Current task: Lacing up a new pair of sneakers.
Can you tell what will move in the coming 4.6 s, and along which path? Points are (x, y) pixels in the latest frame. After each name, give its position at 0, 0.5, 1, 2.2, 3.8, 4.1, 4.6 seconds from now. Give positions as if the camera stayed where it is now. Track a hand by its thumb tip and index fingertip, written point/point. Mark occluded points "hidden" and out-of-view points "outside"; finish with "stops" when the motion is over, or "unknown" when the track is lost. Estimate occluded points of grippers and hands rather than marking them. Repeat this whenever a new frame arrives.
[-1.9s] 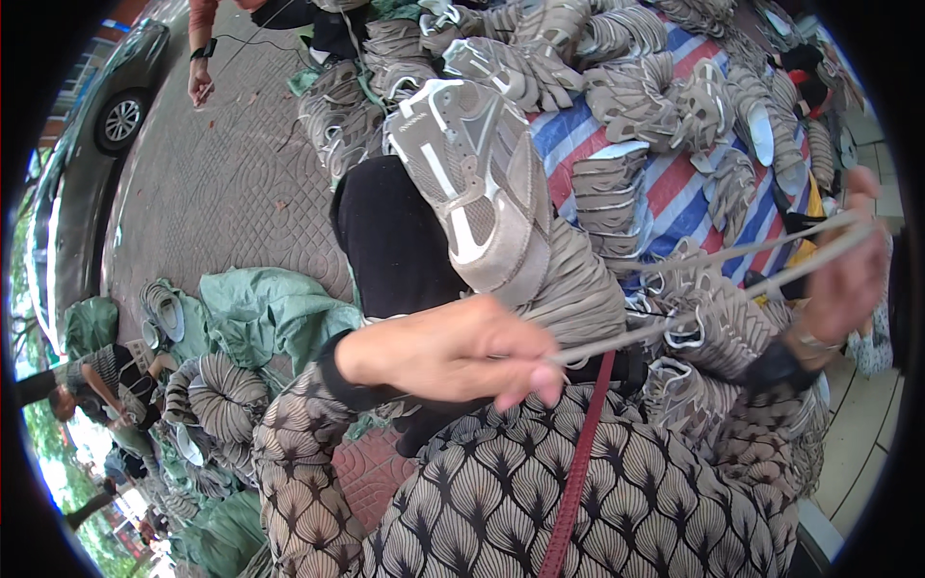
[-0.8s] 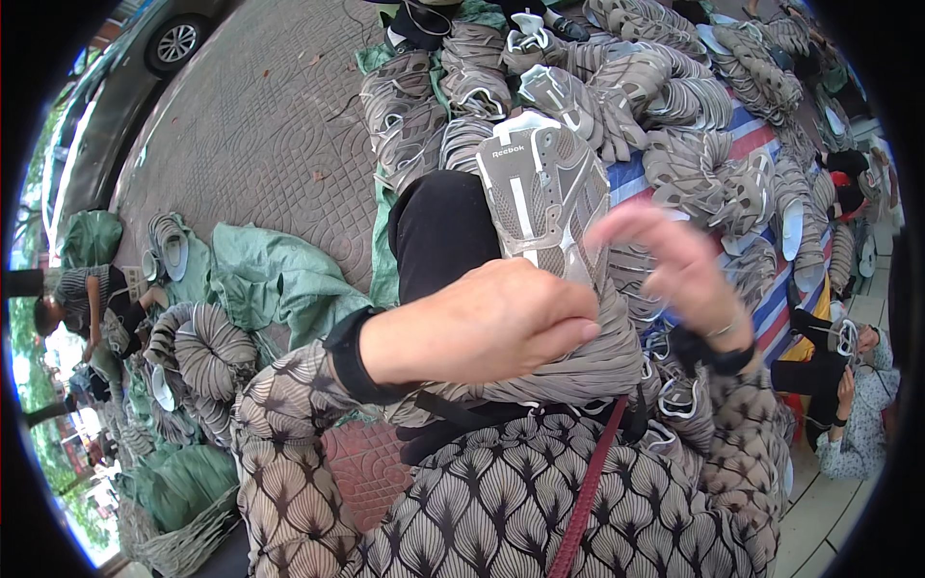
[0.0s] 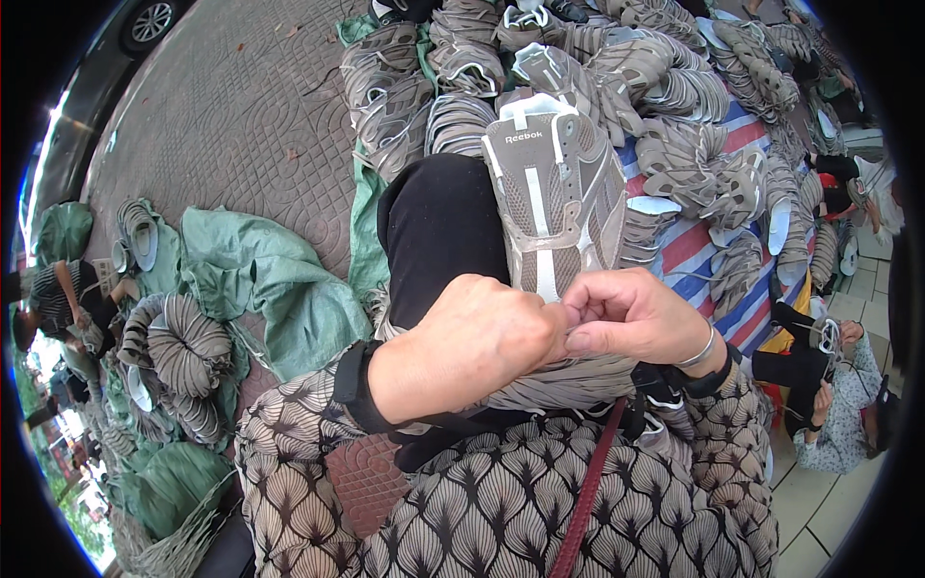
grey and white Reebok sneaker upper: (556, 205) (555, 220) (555, 218) (561, 220) (641, 234) (612, 227) (612, 227)
flat grey shoelace: (556, 246) (559, 235) (557, 234) (553, 233) (513, 215) (534, 224) (560, 226)
left hand: (557, 349)/(526, 337) (539, 243)/(530, 225) (541, 240)/(532, 226) (532, 239)/(527, 223) (456, 212)/(440, 215) (246, 189)/(255, 192) (136, 359)/(135, 358)
right hand: (573, 343)/(568, 332) (586, 239)/(587, 238) (580, 232)/(578, 229) (572, 227)/(574, 225) (546, 219)/(542, 207) (713, 243)/(705, 239) (797, 295)/(798, 288)

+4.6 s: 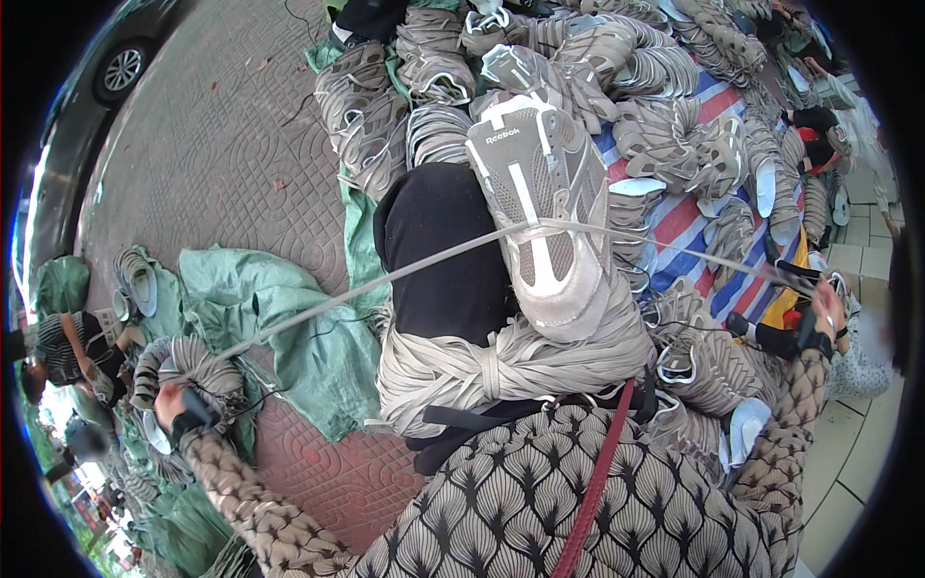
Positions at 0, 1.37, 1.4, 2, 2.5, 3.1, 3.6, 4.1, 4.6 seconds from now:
grey and white Reebok sneaker upper: (541, 214) (497, 227) (497, 228) (509, 224) (502, 227) (515, 221) (511, 229) (531, 221) (529, 221)
flat grey shoelace: (535, 227) (535, 237) (537, 237) (534, 237) (527, 236) (532, 239) (521, 246) (526, 236) (507, 241)
left hand: (185, 393)/(184, 392) (499, 251)/(494, 248) (500, 251)/(495, 249) (502, 251)/(495, 252) (492, 256)/(493, 227) (506, 253)/(491, 243) (493, 235)/(491, 244) (494, 193)/(499, 202) (444, 123)/(452, 123)
right hand: (812, 251)/(812, 242) (614, 237)/(604, 231) (611, 233)/(602, 225) (577, 231)/(569, 218) (566, 240)/(550, 214) (576, 243)/(566, 212) (550, 243)/(549, 232) (554, 219)/(559, 216) (465, 87)/(461, 102)

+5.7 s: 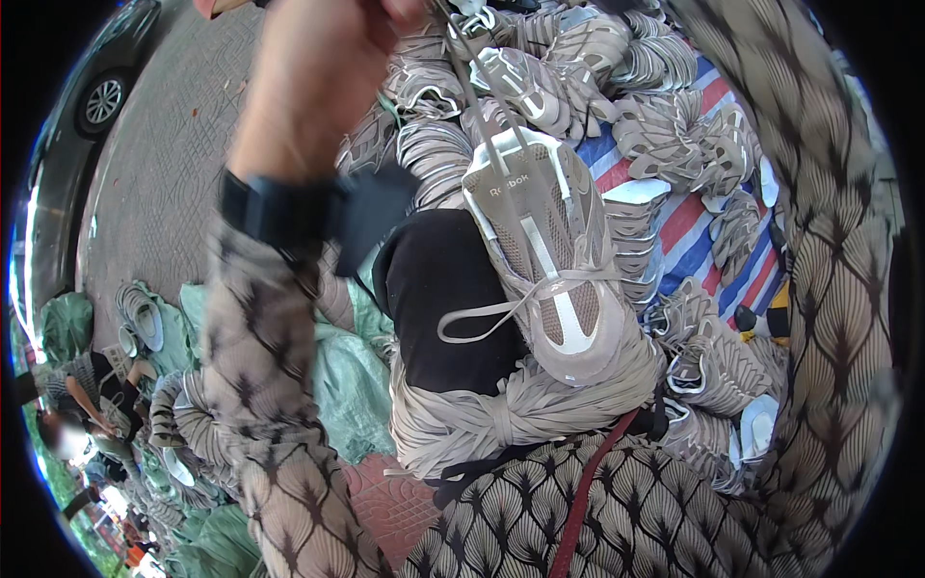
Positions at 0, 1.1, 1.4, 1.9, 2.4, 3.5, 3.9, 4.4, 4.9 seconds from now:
flat grey shoelace: (542, 286) (541, 280) (531, 268) (535, 249) (523, 214) (597, 271) (534, 260) (550, 281) (543, 273)
left hand: outside (528, 326)/(524, 328) (539, 359)/(547, 337) (510, 269)/(497, 225) (516, 203)/(531, 222) (108, 395)/(116, 385) (312, 312)/(311, 289) (511, 308)/(511, 318) (477, 293)/(479, 280)

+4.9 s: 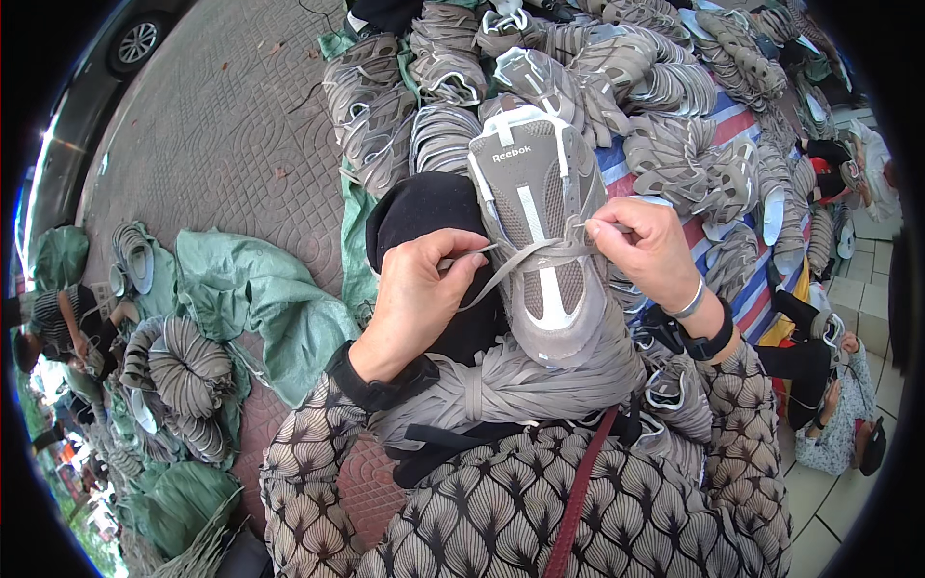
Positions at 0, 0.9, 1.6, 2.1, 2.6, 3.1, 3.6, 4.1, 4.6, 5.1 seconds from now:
flat grey shoelace: (542, 250) (546, 252) (540, 254) (506, 246) (534, 253) (545, 241) (552, 221) (540, 236) (532, 205) (566, 224)
left hand: (474, 258)/(478, 247) (505, 263)/(506, 240) (511, 240)/(501, 239) outside outside (518, 185)/(517, 173) (531, 214)/(507, 187) (533, 263)/(518, 253) (511, 75)/(530, 123) outside
right hand: (590, 232)/(595, 236) (593, 228)/(592, 203) (571, 226)/(575, 223) outside (488, 35)/(483, 79) outside outside outside/(484, 9) outside (665, 89)/(664, 135)

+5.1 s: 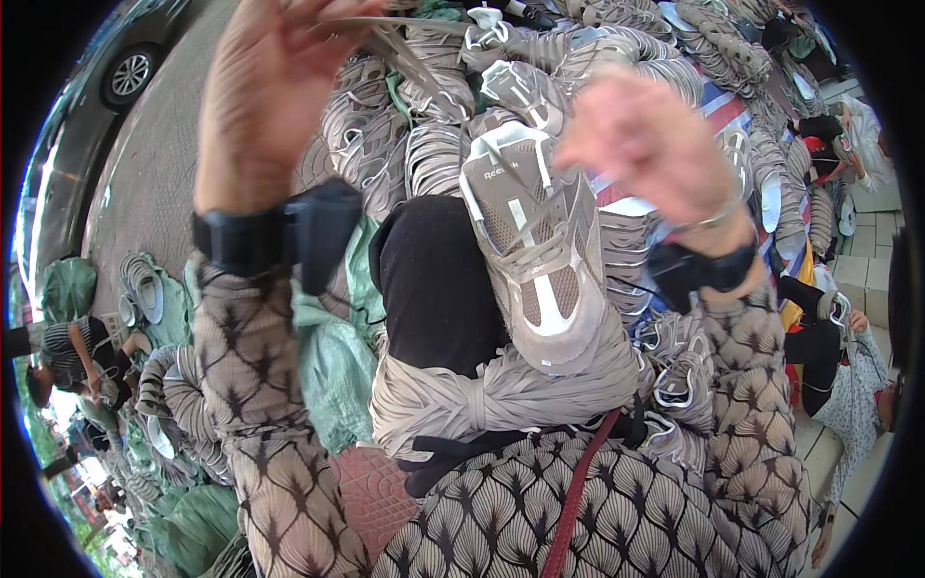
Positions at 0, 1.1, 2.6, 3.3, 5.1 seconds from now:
left hand: outside (418, 217)/(428, 207) (468, 244)/(475, 244) (477, 261)/(472, 259) outside/(489, 4)
right hand: (617, 94)/(622, 140) (639, 201)/(625, 205) (580, 226)/(597, 221) (566, 216)/(581, 214) outside

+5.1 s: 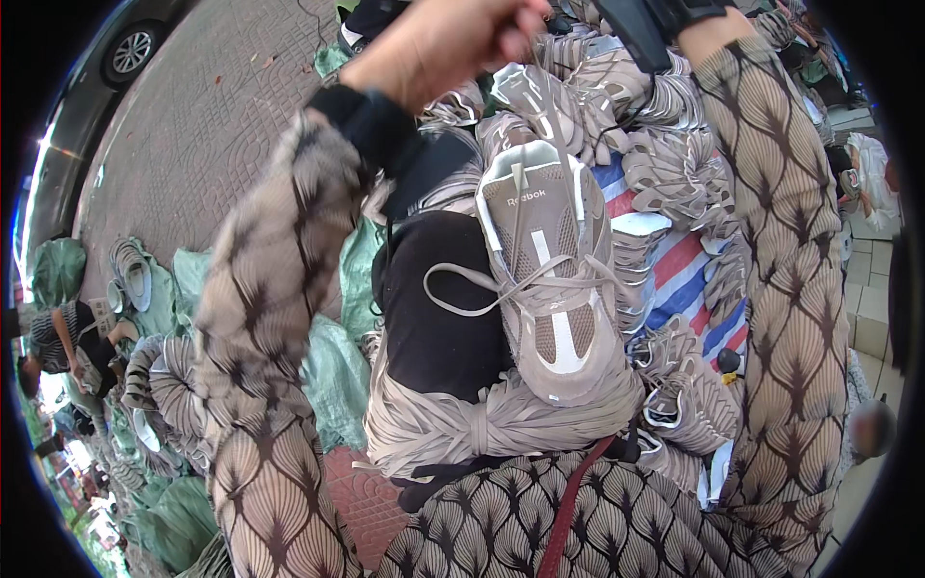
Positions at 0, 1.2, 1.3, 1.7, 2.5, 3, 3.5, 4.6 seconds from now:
grey and white Reebok sneaker upper: (551, 272) (539, 282) stops
flat grey shoelace: (546, 282) (537, 280) (539, 281) (535, 280) (532, 272) (534, 257) (537, 265) (531, 274)
left hand: outside/(515, 1) (478, 293)/(482, 278) (478, 294)/(482, 278) (510, 209)/(489, 179) (227, 95)/(260, 84) (177, 332)/(181, 323) (423, 245)/(429, 236) (481, 267)/(490, 248)
right hand: outside outside/(558, 19) outside/(558, 16) outside (772, 70)/(776, 90) (847, 243)/(847, 234) (625, 225)/(616, 229) (580, 235)/(562, 216)

